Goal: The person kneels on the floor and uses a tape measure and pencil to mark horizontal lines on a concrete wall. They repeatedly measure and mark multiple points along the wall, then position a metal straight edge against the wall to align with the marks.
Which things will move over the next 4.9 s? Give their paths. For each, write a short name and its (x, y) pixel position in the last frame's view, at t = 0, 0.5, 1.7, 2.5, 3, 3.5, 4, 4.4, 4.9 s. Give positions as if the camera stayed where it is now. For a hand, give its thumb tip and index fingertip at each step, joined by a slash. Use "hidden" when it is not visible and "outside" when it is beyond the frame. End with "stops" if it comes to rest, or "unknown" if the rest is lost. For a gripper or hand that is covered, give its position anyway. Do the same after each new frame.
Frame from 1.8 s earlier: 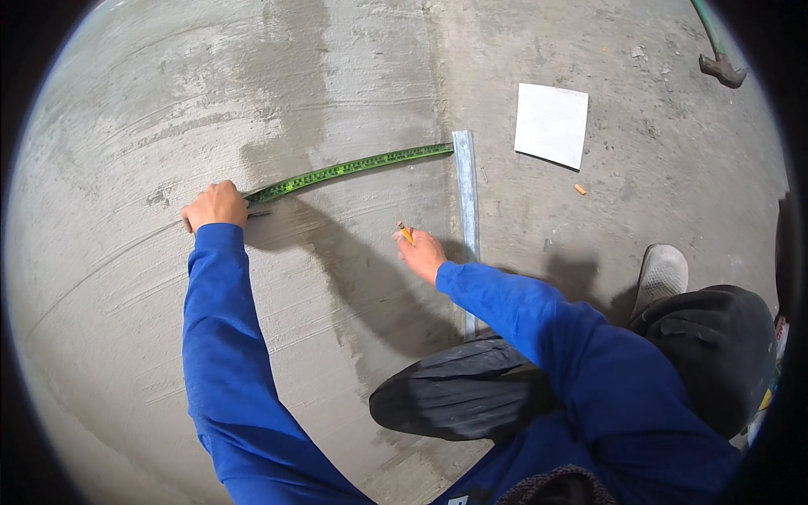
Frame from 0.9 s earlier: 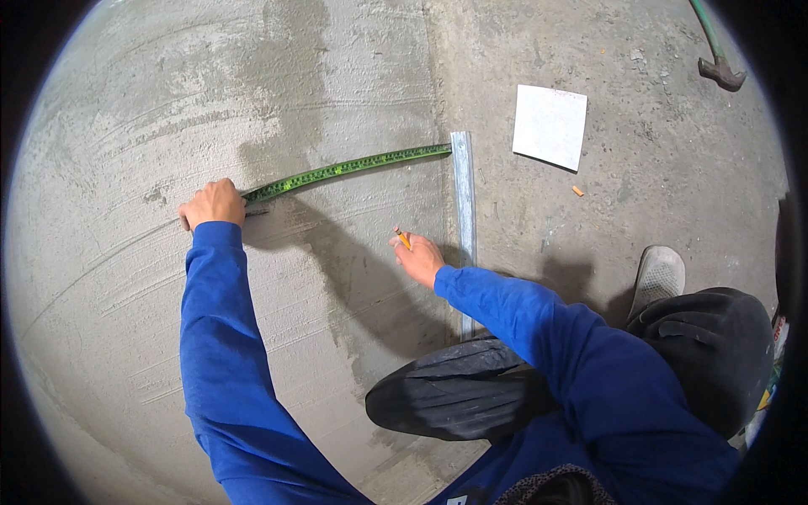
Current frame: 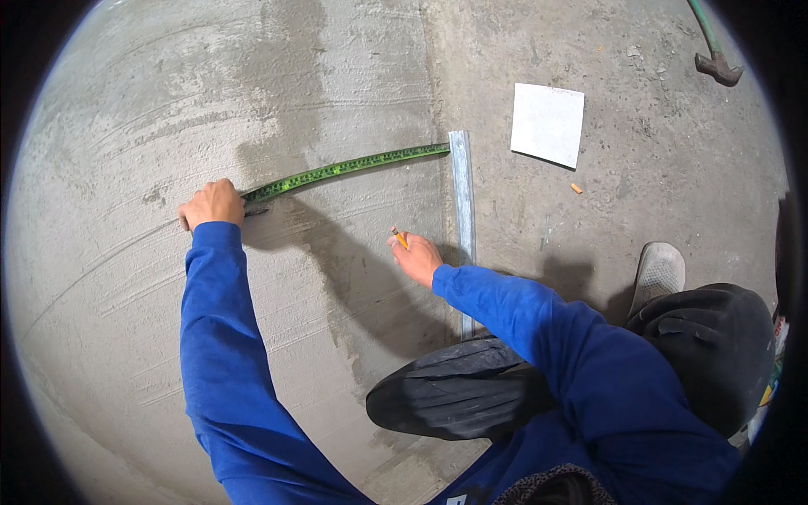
tape measure with green blade: (321, 173) (321, 174) (318, 174) (261, 221) (264, 227) (260, 213) (329, 172) (330, 180) (326, 176)
yellow pencil: (400, 239) (400, 239) (394, 246) (394, 267) (409, 238) (440, 205) (443, 208) (437, 216) (441, 217)
left hand: (237, 203)/(225, 204) (236, 203)/(224, 204) (237, 202)/(226, 203) (159, 279)/(152, 283) (154, 274)/(149, 272) (146, 270)/(143, 267) (230, 210)/(221, 211) (224, 219)/(216, 218) (224, 240)/(218, 243)
right hand: (393, 244)/(394, 245) (393, 244)/(393, 244) (388, 247)/(391, 247) (390, 271)/(393, 268) (407, 245)/(406, 237) (429, 208)/(431, 214) (436, 211)/(439, 215) (432, 220)/(434, 223) (434, 219)/(438, 220)

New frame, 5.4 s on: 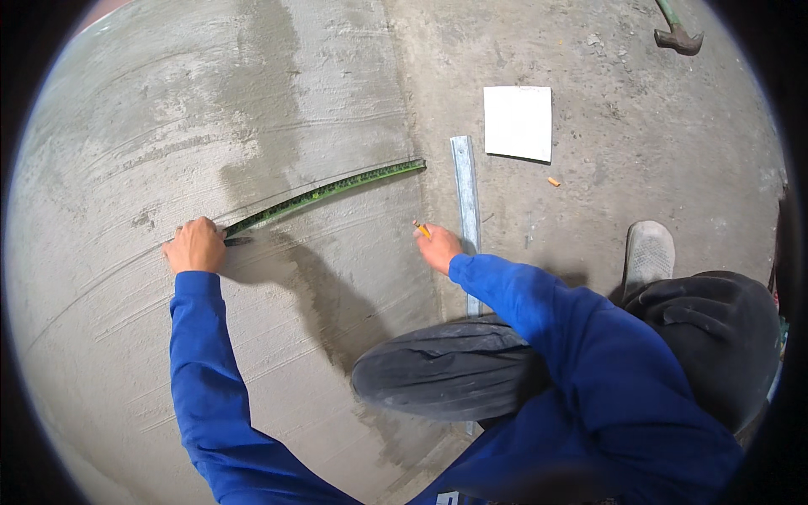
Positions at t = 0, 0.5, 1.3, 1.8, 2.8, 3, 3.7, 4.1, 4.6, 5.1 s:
tape measure with green blade: (306, 198) (310, 189) (310, 192) (301, 196) (300, 219) (283, 240) (204, 286) (201, 268) (202, 255) (199, 253)
yellow pencil: (423, 230) (409, 233) (350, 205) (325, 209) (329, 208) (330, 205) (342, 193) stops
left hand: (220, 235)/(210, 238) (219, 222)/(210, 226) (220, 226)/(212, 227) (221, 228)/(213, 230) (211, 261)/(205, 260) (192, 283)/(188, 280) (103, 354)/(99, 354) (94, 343)/(90, 342) (93, 324)/(90, 321) (98, 317)/(94, 318)
right hand: (418, 236)/(422, 236) (405, 237)/(404, 229) (353, 222)/(344, 184) (328, 228)/(325, 187) (333, 234)/(322, 187) (335, 233)/(322, 185) (344, 226)/(325, 184) stops

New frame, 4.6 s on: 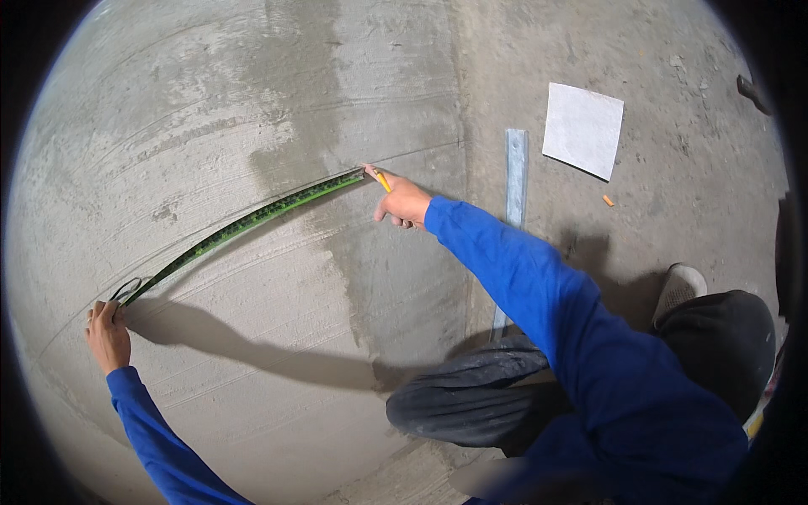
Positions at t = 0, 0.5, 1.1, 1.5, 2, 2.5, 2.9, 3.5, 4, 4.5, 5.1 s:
tape measure with green blade: (230, 232) (227, 231) (225, 231) (226, 228) (228, 232) (228, 229) (230, 225) (226, 223) (222, 228) (265, 216) (298, 216)
yellow pencil: (384, 182) (386, 183) (383, 185) (383, 185) (380, 189) (376, 191) (375, 188) (380, 186) (442, 177) (474, 201) (489, 171)
left hand: (116, 310)/(113, 307) (121, 303)/(117, 303) (121, 303)/(118, 305) (121, 302)/(118, 301) (120, 305)/(117, 304) (117, 303)/(114, 304) (118, 302)/(114, 302) (118, 299)/(115, 296) (119, 299)/(116, 296) (138, 279)/(134, 281) (186, 273)/(180, 276)
right hand: (382, 217)/(369, 168) (383, 216)/(370, 167) (380, 218)/(370, 167) (381, 217)/(370, 169) (387, 216)/(367, 167) (380, 226)/(363, 168) (383, 212)/(364, 167) (387, 209)/(368, 166) (432, 194)/(422, 175) (457, 187)/(452, 184) (476, 157)/(471, 149)

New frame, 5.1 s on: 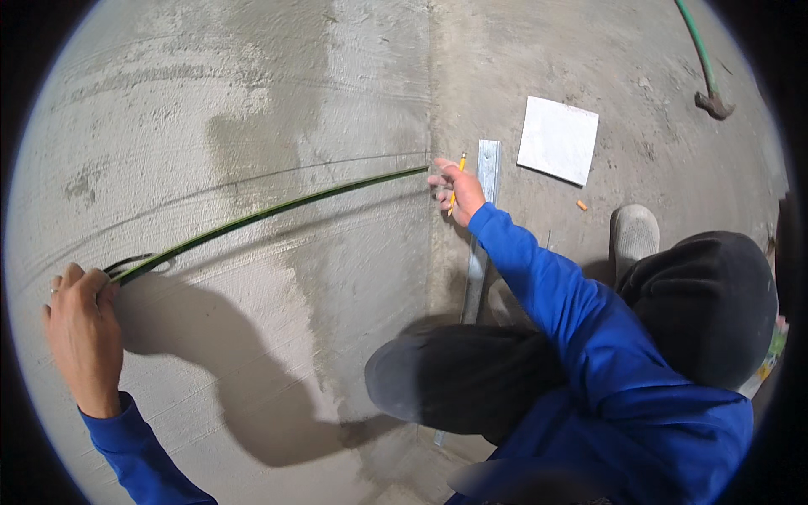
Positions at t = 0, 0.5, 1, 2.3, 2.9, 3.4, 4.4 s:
tape measure with green blade: (252, 218) (254, 252) (254, 219) (232, 217) stops
yellow pencil: (457, 183) (434, 182) (421, 177) stops
left hand: (101, 290)/(94, 295) (76, 320)/(73, 318) (82, 299)/(79, 295) (85, 278)/(80, 281) stops
right hand: (446, 168)/(436, 161) (413, 180)/(408, 181) (398, 177)/(396, 170) stops

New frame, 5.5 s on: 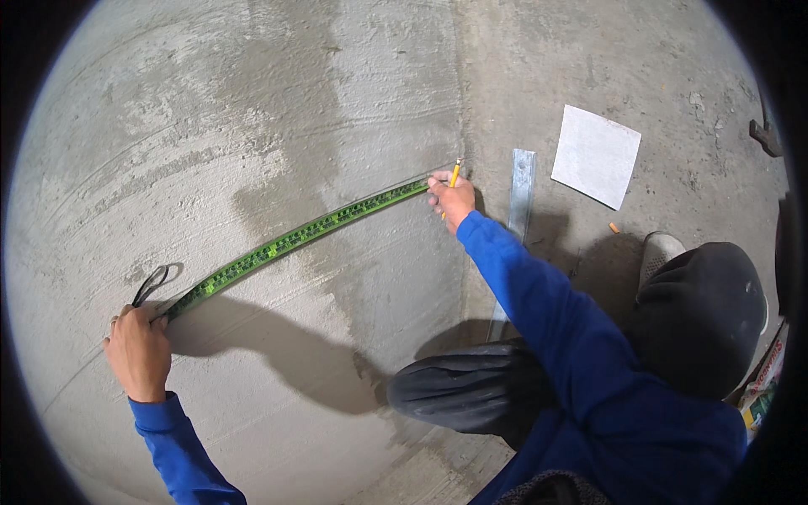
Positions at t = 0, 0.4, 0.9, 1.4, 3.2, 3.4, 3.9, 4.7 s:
tape measure with green blade: (280, 245) (277, 246) (279, 246) (341, 239) (591, 313) (605, 305) (612, 295) (621, 293)
yellow pencil: (452, 182) (451, 179) (468, 192) (464, 258) (385, 243) (380, 239) (464, 189) (450, 199)
left hand: (158, 323)/(149, 322) (158, 323)/(150, 320) (165, 318)/(159, 315) (231, 301)/(224, 300) (464, 333)/(462, 331) (460, 338)/(457, 338) (460, 335)/(457, 336) (470, 329)/(466, 328)
right hand: (429, 182)/(431, 177) (429, 181)/(431, 175) (452, 191)/(448, 194) (455, 260)/(456, 267) (385, 261)/(373, 202) (381, 257)/(367, 206) (450, 195)/(464, 166) (440, 205)/(457, 174)

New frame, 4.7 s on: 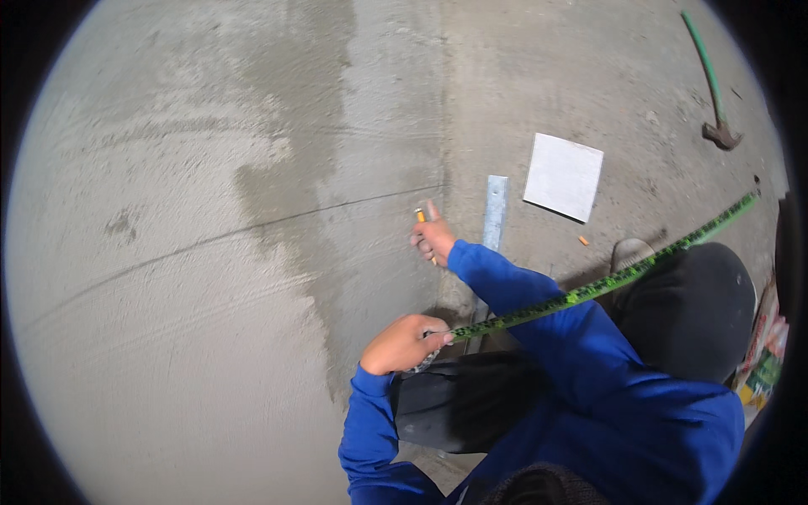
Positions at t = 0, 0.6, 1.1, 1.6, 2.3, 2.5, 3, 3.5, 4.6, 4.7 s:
tape measure with green blade: (596, 288) (602, 297) (595, 304) (484, 261) (551, 248) (477, 241) (236, 425) (316, 479) (373, 499) (379, 494)
yellow pencil: (423, 225) (360, 257) (347, 256) (269, 153) (141, 99) (145, 126) (171, 357) (316, 471) hidden hidden
left hand: (449, 338)/(444, 340) (456, 347)/(452, 346) (460, 356)/(458, 356) (424, 318)/(432, 310) (447, 387)/(451, 383) (396, 393)/(396, 384) (239, 432)/(259, 422) (287, 491)/(296, 473) outside outside
right hand: (414, 229)/(430, 203) (364, 273)/(361, 215) (346, 265)/(326, 214) (249, 180)/(243, 152) (96, 96)/(93, 116) (102, 100)/(90, 136) (156, 367)/(130, 348) (352, 489)/(289, 470) (378, 461)/(332, 460) (384, 455)/(347, 456)

